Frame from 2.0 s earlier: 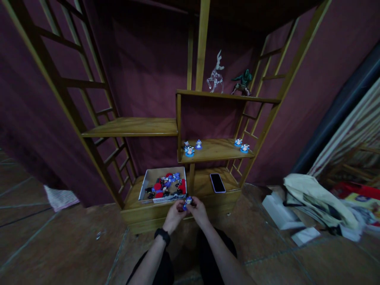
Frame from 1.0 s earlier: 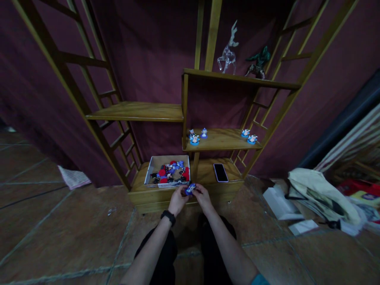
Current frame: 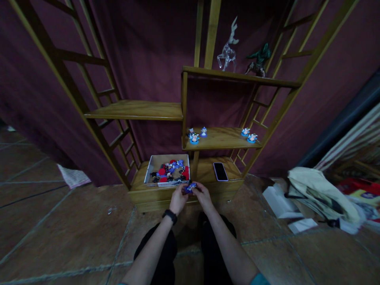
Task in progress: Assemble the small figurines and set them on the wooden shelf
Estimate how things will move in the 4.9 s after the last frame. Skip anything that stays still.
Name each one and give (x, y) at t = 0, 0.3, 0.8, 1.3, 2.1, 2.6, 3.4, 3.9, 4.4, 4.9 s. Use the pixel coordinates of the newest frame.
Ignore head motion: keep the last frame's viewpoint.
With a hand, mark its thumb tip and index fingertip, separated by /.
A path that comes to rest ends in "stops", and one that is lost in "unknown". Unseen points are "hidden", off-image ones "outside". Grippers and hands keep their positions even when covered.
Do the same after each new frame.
purple and white figurine on a round base: (191, 188) (192, 186) (193, 185) (195, 187) (194, 191) (197, 192) (197, 192) (197, 192) (195, 191) (195, 187)
left hand: (189, 195)/(189, 187) (193, 194)/(192, 187) (195, 195)/(193, 189) (195, 194)/(194, 189) stops
right hand: (193, 188)/(192, 183) (194, 188)/(193, 183) (193, 189)/(194, 183) (195, 190)/(195, 185) (197, 193)/(197, 187) (199, 195)/(199, 188) (199, 196)/(199, 188) (199, 195)/(199, 188) (198, 193)/(199, 188) (197, 191)/(197, 188)

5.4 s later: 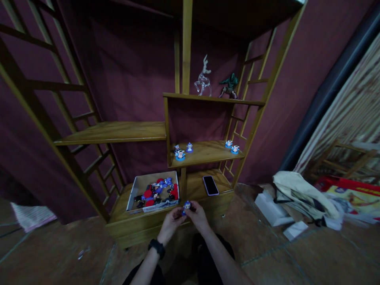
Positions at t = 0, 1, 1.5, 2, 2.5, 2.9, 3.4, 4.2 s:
purple and white figurine on a round base: (186, 207) (205, 169) (203, 144) (202, 147) stops
right hand: (185, 210)/(186, 206) (204, 171)/(206, 166) (201, 144)/(203, 141) (200, 148)/(201, 146) (201, 149)/(201, 146) (202, 150)/(202, 145) (202, 150)/(201, 146) (198, 152)/(199, 145)

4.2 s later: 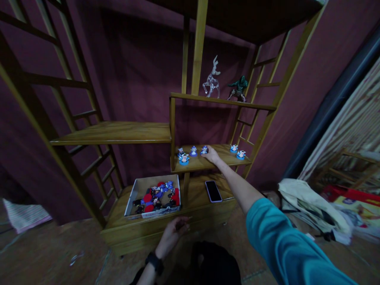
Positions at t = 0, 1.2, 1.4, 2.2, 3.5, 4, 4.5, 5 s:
left hand: (190, 226)/(190, 221) (177, 221)/(177, 219) (167, 218)/(166, 215) (138, 203)/(136, 200) (134, 202)/(132, 199) (134, 201)/(135, 199) (128, 202)/(130, 201) (128, 201)/(129, 200)
right hand: (203, 156)/(204, 148) (207, 154)/(210, 148) (213, 157)/(215, 151) (169, 200)/(165, 199) unknown

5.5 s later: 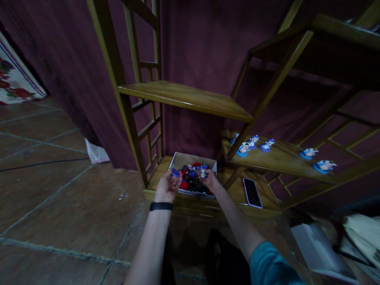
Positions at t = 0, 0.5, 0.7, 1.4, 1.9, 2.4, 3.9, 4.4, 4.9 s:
round purple figurine base: (175, 173) (177, 173) (178, 173) (192, 177) (196, 179) (196, 178) (199, 180) stops
left hand: (172, 171)/(174, 171) (173, 171)/(176, 171) (174, 172)/(178, 171) (188, 176)/(190, 175) (197, 177)/(196, 177) (200, 179)/(197, 178) (201, 177)/(198, 179) (202, 177)/(198, 179) (203, 181)/(199, 178)
right hand: (205, 172)/(201, 171) (204, 173)/(201, 174) (208, 176)/(206, 177) (206, 182)/(208, 177) stops

